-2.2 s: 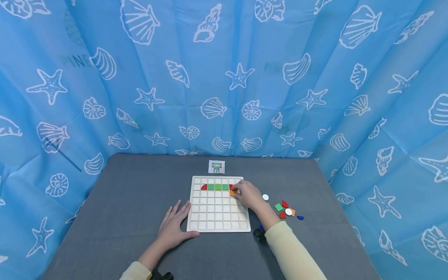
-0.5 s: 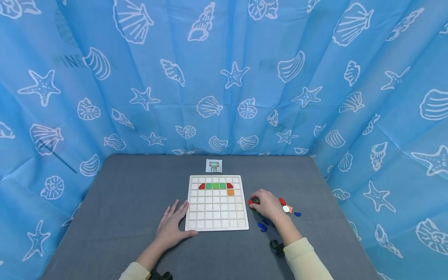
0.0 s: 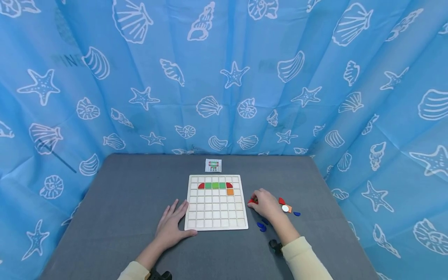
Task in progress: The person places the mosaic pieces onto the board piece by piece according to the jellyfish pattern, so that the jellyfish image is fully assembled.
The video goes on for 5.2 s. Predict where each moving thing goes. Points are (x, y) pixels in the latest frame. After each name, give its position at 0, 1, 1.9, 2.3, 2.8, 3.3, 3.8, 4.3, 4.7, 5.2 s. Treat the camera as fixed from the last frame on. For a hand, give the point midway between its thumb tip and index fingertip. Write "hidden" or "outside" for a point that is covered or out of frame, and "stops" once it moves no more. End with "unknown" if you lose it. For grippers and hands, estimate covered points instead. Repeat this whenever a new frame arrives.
red quarter-circle tile: (251, 201) (241, 196) (231, 199) stops
green square tile: (256, 197) (256, 197) (256, 197) (256, 197) (256, 197) (256, 197) (256, 196) (255, 197) (252, 198) (246, 193)
right hand: (254, 203) (243, 197) (233, 200) (232, 199) (235, 198) (251, 198) (259, 197) (258, 198) (256, 199) (249, 194)

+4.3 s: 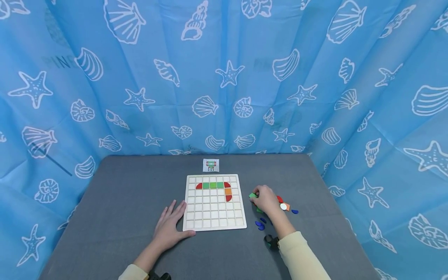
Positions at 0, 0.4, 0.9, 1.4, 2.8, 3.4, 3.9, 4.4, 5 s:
green square tile: (253, 196) (250, 197) (244, 192) (230, 194) (221, 199) stops
right hand: (256, 197) (254, 198) (247, 193) (234, 195) (226, 197) (245, 196) (266, 197) (266, 202) (265, 198)

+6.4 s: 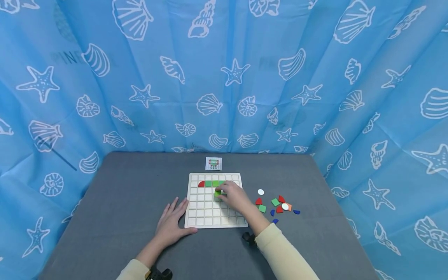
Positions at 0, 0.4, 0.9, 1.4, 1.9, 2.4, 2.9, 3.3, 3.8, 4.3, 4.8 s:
green square tile: (262, 208) (262, 208) (262, 208) (262, 208) (262, 208) (262, 208) (262, 208) (262, 209) (253, 199) (240, 194) (225, 191)
right hand: (220, 194) (218, 197) (216, 197) (225, 194) (243, 197) (265, 203) (267, 210) (266, 210) (257, 200) (244, 195) (229, 192)

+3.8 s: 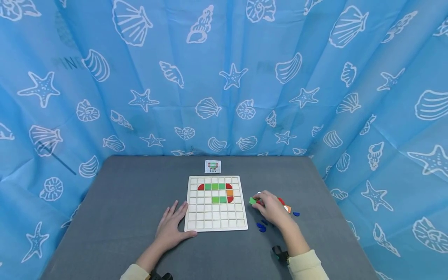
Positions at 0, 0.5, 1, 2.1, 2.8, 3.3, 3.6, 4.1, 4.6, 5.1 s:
green square tile: (253, 201) (239, 197) (225, 194) (208, 201) stops
right hand: (257, 203) (243, 197) (229, 195) (211, 201) (222, 198) (238, 198) (248, 200) (262, 204) stops

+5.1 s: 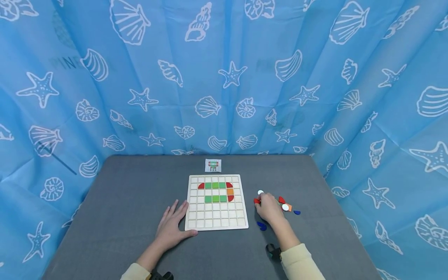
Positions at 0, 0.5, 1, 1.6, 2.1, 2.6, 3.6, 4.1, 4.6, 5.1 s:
red quarter-circle tile: (256, 201) (246, 192) (228, 190) (212, 192) (202, 197) stops
right hand: (261, 203) (249, 193) (233, 193) (216, 195) (206, 199) (204, 199) (224, 198) (247, 199) (271, 202) (290, 207)

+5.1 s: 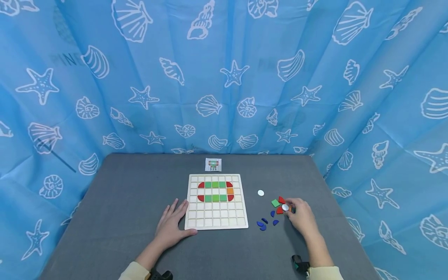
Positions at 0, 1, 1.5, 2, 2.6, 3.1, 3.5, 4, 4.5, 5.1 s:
orange square tile: (289, 208) (289, 205) (284, 201) (263, 189) (231, 186) (211, 187) (202, 188) (200, 191) stops
white round eye piece: (285, 207) (284, 204) (277, 203) stops
right hand: (290, 208) (290, 208) (288, 203) (266, 190) (236, 187) (213, 188) (205, 189) stops

